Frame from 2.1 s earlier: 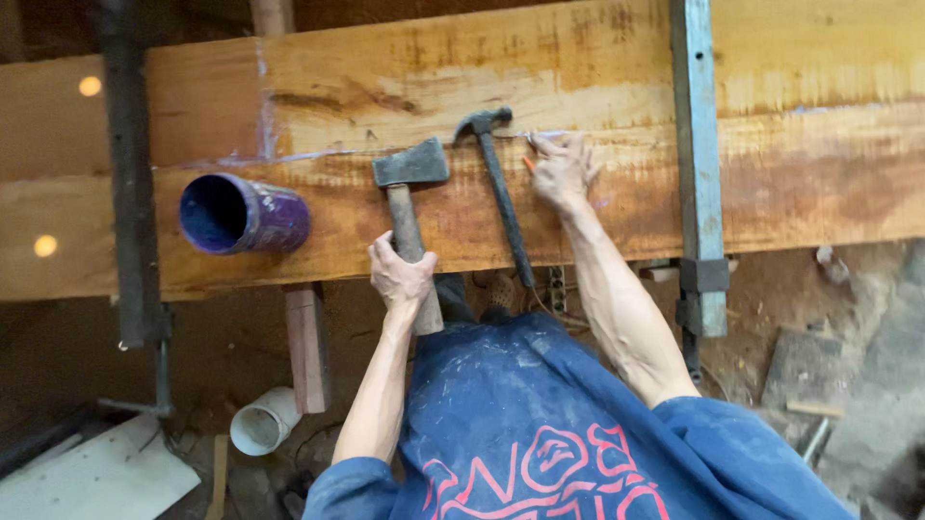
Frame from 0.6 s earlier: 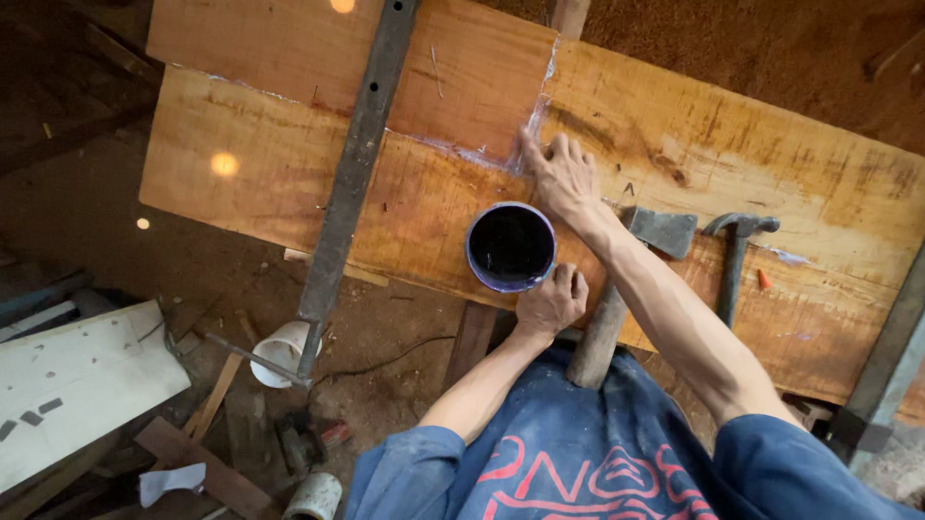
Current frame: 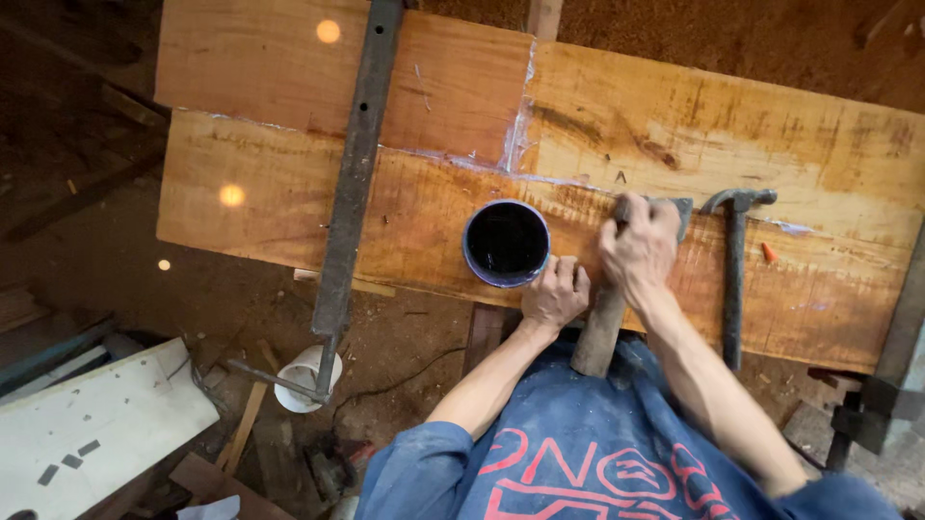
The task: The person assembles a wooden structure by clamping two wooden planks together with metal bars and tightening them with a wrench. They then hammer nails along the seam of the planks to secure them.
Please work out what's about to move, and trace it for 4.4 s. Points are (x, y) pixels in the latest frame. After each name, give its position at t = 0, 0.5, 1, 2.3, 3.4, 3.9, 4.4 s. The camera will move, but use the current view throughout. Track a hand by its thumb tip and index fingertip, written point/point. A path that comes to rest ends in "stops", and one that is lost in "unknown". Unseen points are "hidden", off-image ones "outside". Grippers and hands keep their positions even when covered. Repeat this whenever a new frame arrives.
wooden-handled hatchet: (614, 282) (626, 259) (607, 195) (580, 237) stops
long steel bolt (clamp handle): (275, 380) (275, 380) (275, 380) (275, 380) (358, 372) (378, 390) (357, 402)
left hand: (580, 268)/(573, 264) (582, 276)/(576, 273) (584, 281)/(581, 268) (503, 322)/(503, 313) (326, 342)/(321, 337) (364, 353)/(355, 343) (378, 350)/(379, 355)
right hand: (609, 222)/(628, 192) (607, 267)/(639, 236) (581, 212)/(604, 181) (596, 307)/(602, 290) (391, 375)/(388, 367) (397, 391)/(405, 394) (352, 423)/(375, 445)

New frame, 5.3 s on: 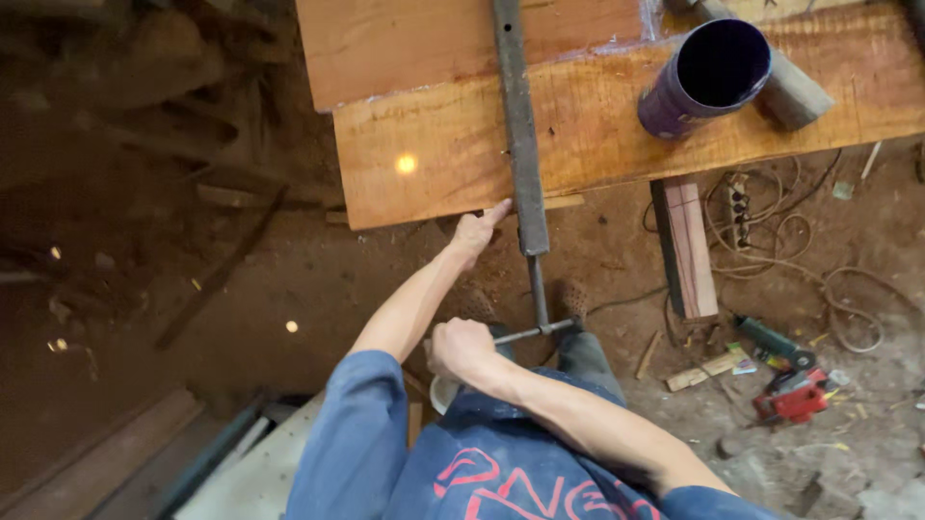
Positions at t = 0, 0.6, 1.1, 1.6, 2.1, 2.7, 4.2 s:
dark steel bar clamp: (516, 94) (516, 94) (516, 94) (516, 94) (516, 94) (516, 94) (503, 139)
long steel bolt (clamp handle): (517, 335) (515, 334) (521, 327) (536, 328) (574, 316) (510, 333) (524, 336)
small pale wood block with holes: (546, 204) (539, 199) (545, 198) (545, 193) (547, 194) (549, 195) (525, 200)
left hand: (506, 204)/(505, 213) (504, 204)/(503, 210) (504, 200)/(507, 206) (505, 194)/(504, 200) (508, 191)/(504, 200) (514, 192)/(499, 211) (488, 200)/(493, 207)
right hand: (429, 344)/(445, 348) (444, 342)/(439, 321) (531, 306)/(500, 314) (539, 309)/(557, 298) (572, 302)/(589, 300) (497, 347)/(500, 346) (513, 333)/(533, 308)

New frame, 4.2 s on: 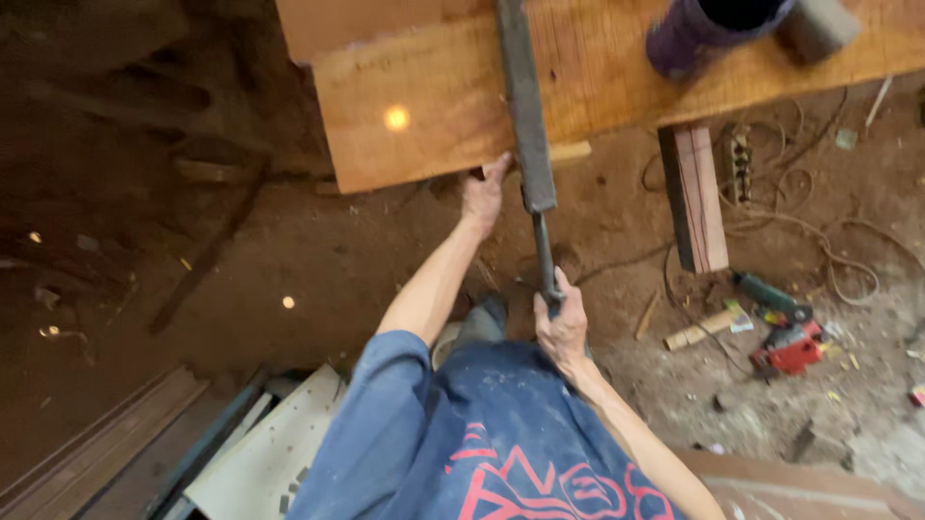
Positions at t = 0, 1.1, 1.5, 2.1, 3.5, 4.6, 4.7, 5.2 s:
dark steel bar clamp: (522, 87) (510, 8) outside (459, 21) outside (644, 81) (694, 88) (901, 71)
small pale wood block with holes: (549, 155) (411, 75) (426, 62) (362, 112) stops
left hand: (506, 156)/(510, 163) (378, 102)/(394, 109) (487, 72)/(458, 62) (485, 4)/(460, 23) outside (740, 125)/(719, 119) (803, 141)/(777, 136) outside
right hand: (539, 297)/(560, 270) (534, 241)/(549, 218) (529, 225)/(528, 202) (506, 242)/(510, 242) (543, 252)/(546, 244) (653, 371)/(666, 358) (681, 375)/(695, 363) (795, 360)/(803, 352)

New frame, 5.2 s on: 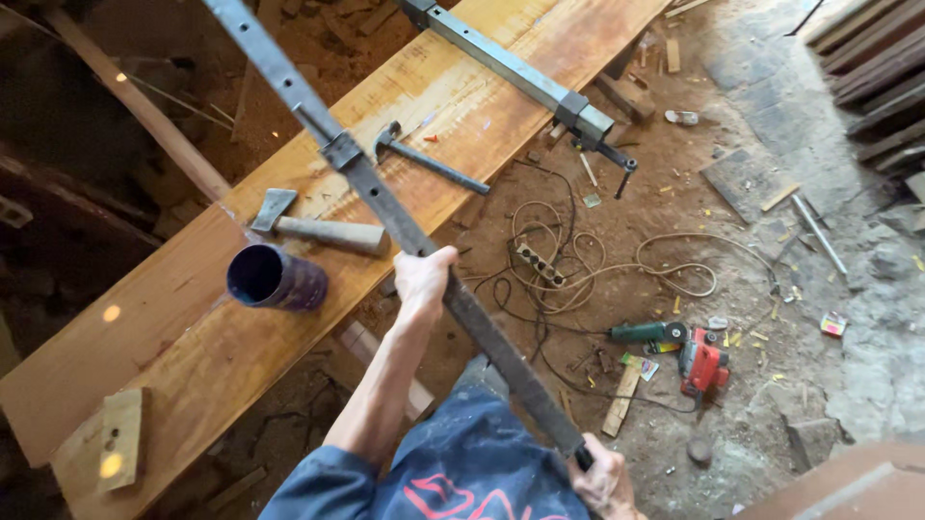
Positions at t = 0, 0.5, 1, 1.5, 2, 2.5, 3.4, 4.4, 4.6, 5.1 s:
dark steel bar clamp: (412, 243) (532, 117) (582, 8) (577, 3) (585, 14) (595, 12) (601, 92) outside outside outside
left hand: (452, 256)/(438, 260) (561, 94)/(542, 107) (598, 3)/(589, 14) (579, 2)/(570, 23) (593, 2)/(577, 26) outside/(578, 15) (637, 89)/(610, 95) (730, 45)/(688, 56) (718, 40)/(679, 52) (709, 51)/(678, 60)
right hand: (572, 454)/(575, 441) (643, 291)/(653, 286) (677, 144)/(681, 146) (685, 106)/(686, 111) (679, 107)/(682, 111) (687, 96)/(686, 98) (696, 139)/(696, 134) (750, 40)/(728, 36) outside/(729, 2) outside

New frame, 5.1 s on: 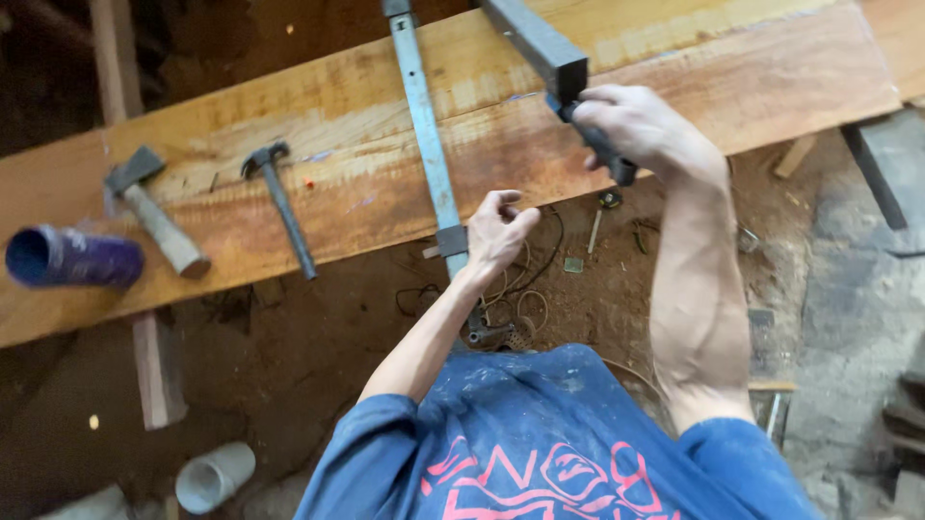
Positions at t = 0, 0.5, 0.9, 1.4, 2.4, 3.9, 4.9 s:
small pale wood block with holes: hidden hidden hidden hidden (105, 223) (105, 223) (264, 384)
left hand: (534, 211)/(515, 194) (414, 245)/(421, 261) (223, 337)/(257, 351) (64, 489)/(92, 489) (88, 407)/(97, 404) outside (70, 485)/(13, 450)
right hand: (595, 110)/(578, 113) (462, 269)/(467, 285) (308, 317)/(313, 328) (120, 441)/(143, 442) (166, 355)/(175, 350) (51, 391)/(65, 388) (112, 474)/(123, 500)

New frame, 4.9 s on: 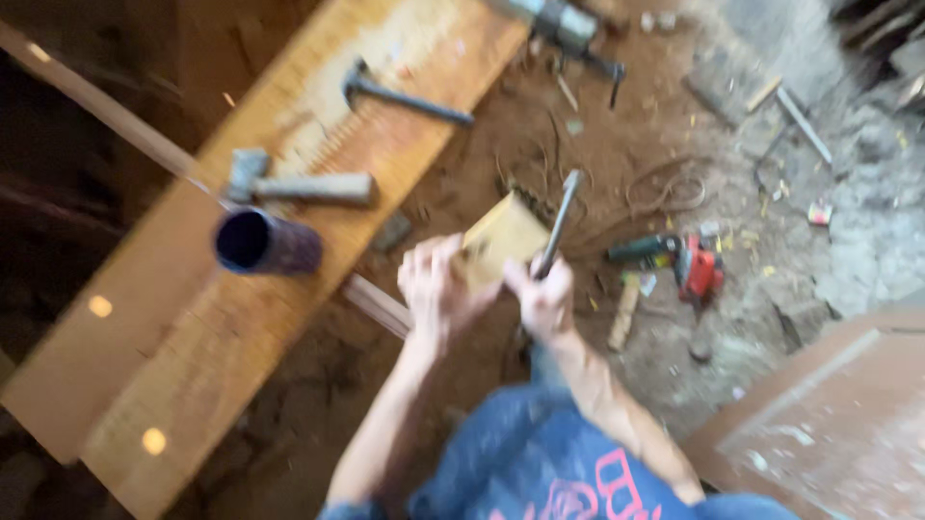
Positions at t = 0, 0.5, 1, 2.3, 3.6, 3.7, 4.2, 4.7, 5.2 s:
long steel bolt (clamp handle): (556, 231) (769, 127) outside outside outside outside outside outside outside
small pale wood block with holes: (499, 243) (679, 143) outside outside stops
left hand: (497, 274)/(458, 242) (696, 114)/(673, 107) outside outside outside outside outside outside outside
right hand: (508, 265)/(532, 275) (731, 129)/(748, 136) outside outside outside outside outside outside outside

